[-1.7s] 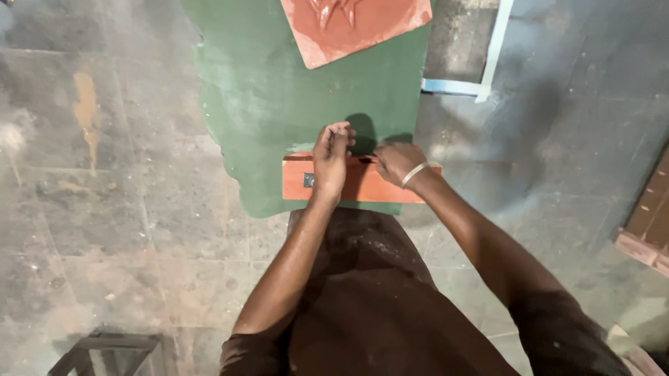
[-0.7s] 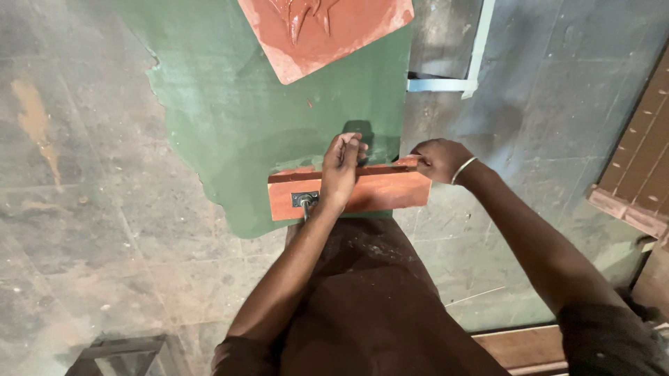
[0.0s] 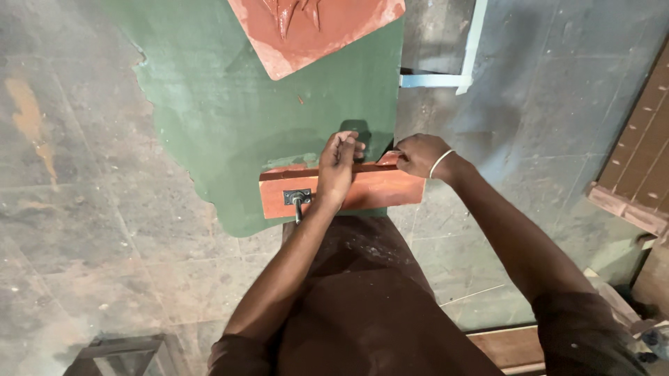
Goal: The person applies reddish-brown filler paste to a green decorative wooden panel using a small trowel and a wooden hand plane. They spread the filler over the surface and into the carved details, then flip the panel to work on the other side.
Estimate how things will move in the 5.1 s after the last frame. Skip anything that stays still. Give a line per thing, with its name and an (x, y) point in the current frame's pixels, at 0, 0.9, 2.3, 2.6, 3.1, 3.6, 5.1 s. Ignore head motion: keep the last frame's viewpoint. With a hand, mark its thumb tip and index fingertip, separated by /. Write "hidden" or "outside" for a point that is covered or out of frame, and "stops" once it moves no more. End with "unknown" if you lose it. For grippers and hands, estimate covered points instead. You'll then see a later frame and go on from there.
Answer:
flat metal putty scraper: (391, 157) (286, 9) (375, 198) (379, 208) (382, 209) (386, 209) hidden
left hand: (350, 137)/(357, 133) (337, 158)/(349, 154) (377, 217)/(374, 203) (386, 206)/(383, 194) (392, 210)/(388, 198) (392, 210)/(388, 198) (368, 226)/(364, 212)
right hand: (405, 160)/(406, 158) (323, 17)/(306, 11) (369, 202)/(364, 193) (385, 213)/(369, 205) (380, 213)/(374, 206) (394, 204)/(385, 203) (330, 194)/(326, 189)

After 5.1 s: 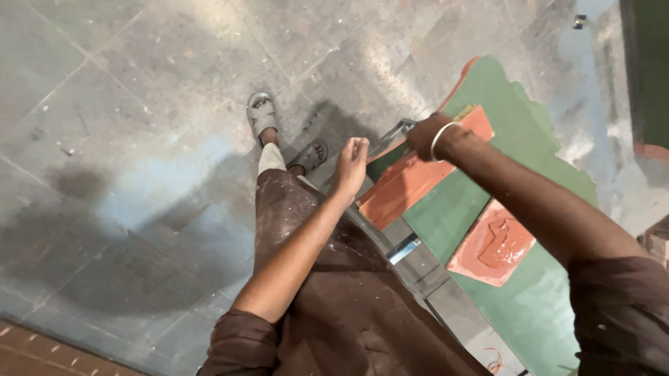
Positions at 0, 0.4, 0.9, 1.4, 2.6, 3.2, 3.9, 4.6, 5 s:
flat metal putty scraper: hidden (428, 134) (437, 126) (446, 118) hidden (437, 121) (394, 99) (376, 112) (334, 119)
left hand: (363, 141)/(366, 145) (369, 134)/(371, 141) (381, 122)/(383, 129) (389, 103)/(390, 113) (393, 106)/(393, 115) (421, 130)/(421, 129) (398, 72)/(406, 85) (377, 86)/(385, 101) (333, 95)/(345, 107)
right hand: (421, 148)/(422, 147) (448, 144)/(442, 133) (429, 144)/(431, 139) (457, 122)/(454, 121) (470, 111)/(472, 116) (451, 143)/(444, 135) (434, 112)/(458, 70) (426, 152)/(447, 118) (381, 205)/(390, 168)

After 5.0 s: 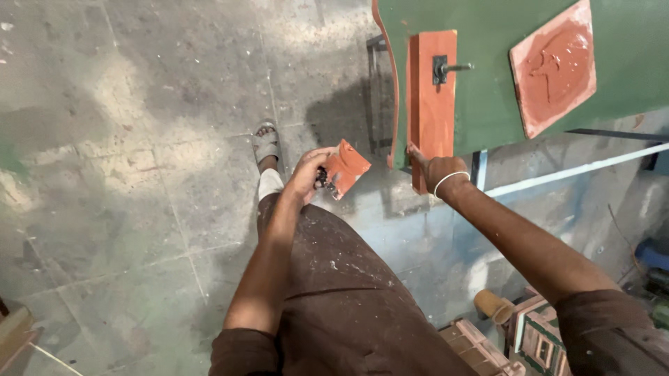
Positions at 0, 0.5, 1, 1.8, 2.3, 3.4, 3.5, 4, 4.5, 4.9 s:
flat metal putty scraper: (344, 169) (379, 213) (423, 234) (354, 127) (336, 123) (427, 45) (448, 20) (517, 33) (486, 56) (437, 146)
left hand: (326, 159)/(340, 152) (369, 196)/(379, 190) (422, 210)/(445, 208) (343, 99)/(362, 99) (333, 95)/(349, 100) (440, 19)/(455, 43) outside/(471, 21) (529, 3)/(540, 23) (483, 36)/(494, 23) (428, 140)/(430, 123)
right hand: (434, 174)/(411, 142) (433, 228)/(416, 196) (480, 277)/(485, 237) (382, 90)/(411, 42) (395, 166)/(420, 128) (496, 77)/(497, 37) (513, 58)/(512, 26) (539, 80)/(542, 54) (458, 58)/(455, 32) (454, 101)/(449, 87)

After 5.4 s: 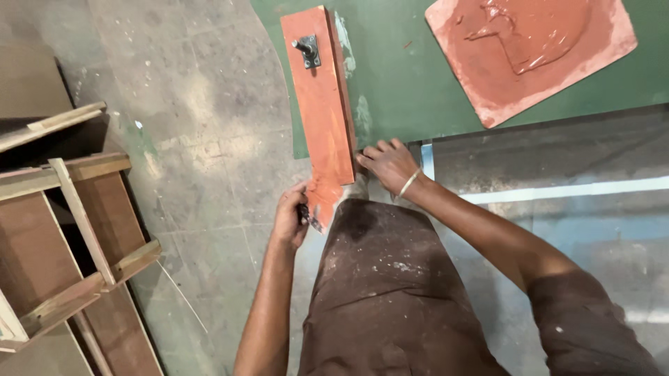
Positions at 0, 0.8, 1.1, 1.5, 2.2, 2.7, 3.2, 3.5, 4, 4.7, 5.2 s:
flat metal putty scraper: (323, 202) (370, 220) (369, 208) (366, 197) (364, 181) (312, 102) (303, 145) (317, 186) (344, 230) (312, 227) (309, 130)
left hand: (306, 199)/(320, 180) (351, 204)/(377, 186) (346, 184)/(367, 173) (340, 175)/(360, 159) (342, 162)/(367, 146) (291, 86)/(317, 69) (289, 139)/(311, 123) (301, 179)/(320, 164) (333, 214)/(358, 205) (290, 197)/(305, 194) (274, 114)/(285, 110)
right hand: (378, 168)/(358, 156) (407, 253)/(383, 232) (404, 208)/(382, 175) (436, 194)/(380, 175) (404, 198)/(379, 154) (314, 41)/(334, 17) (342, 185)/(358, 148) (353, 209)/(361, 190) (421, 241)/(380, 218) (325, 247)/(299, 222) (396, 209)/(369, 153)

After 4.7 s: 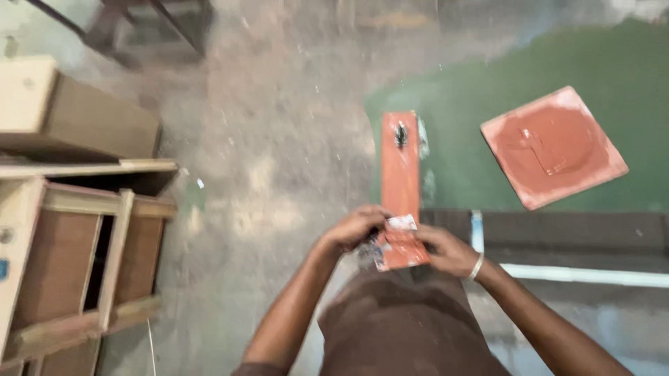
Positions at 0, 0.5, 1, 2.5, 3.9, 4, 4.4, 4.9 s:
flat metal putty scraper: (399, 243) (405, 174) (451, 194) (524, 139) (480, 119) (437, 101) (389, 111) (410, 92)
left hand: (382, 219)/(394, 220) (383, 159)/(392, 158) (440, 175)/(452, 176) (368, 113)/(373, 113) (360, 114)/(367, 115) (365, 110)/(369, 111) (366, 106)/(371, 104) (364, 104)/(369, 104)
right hand: (411, 259)/(394, 233) (498, 205)/(482, 165) (550, 153)/(578, 120) (519, 152)/(521, 142) (479, 122)/(479, 120) (442, 107)/(438, 99) (391, 112)/(389, 112) (417, 93)/(408, 90)

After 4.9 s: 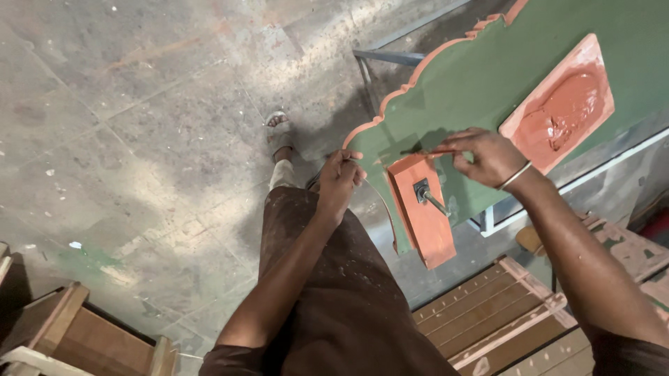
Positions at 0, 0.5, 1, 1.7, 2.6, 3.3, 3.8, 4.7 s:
flat metal putty scraper: (439, 154) (471, 166) (407, 150) (390, 109) (365, 187) (328, 208) (344, 235) (333, 245)
left hand: (352, 163)/(358, 157) (427, 203)/(431, 204) (384, 133)/(400, 131) (373, 72)/(392, 82) (382, 159)/(405, 182) (350, 185)/(362, 204) (357, 213)/(364, 223) (336, 228)/(345, 232)
right hand: (455, 161)/(433, 150) (477, 174)/(475, 170) (424, 173)/(425, 148) (399, 180)/(419, 155) (431, 266)/(460, 202) (364, 268)/(423, 237) (365, 303)/(379, 285) (385, 267)/(407, 261)

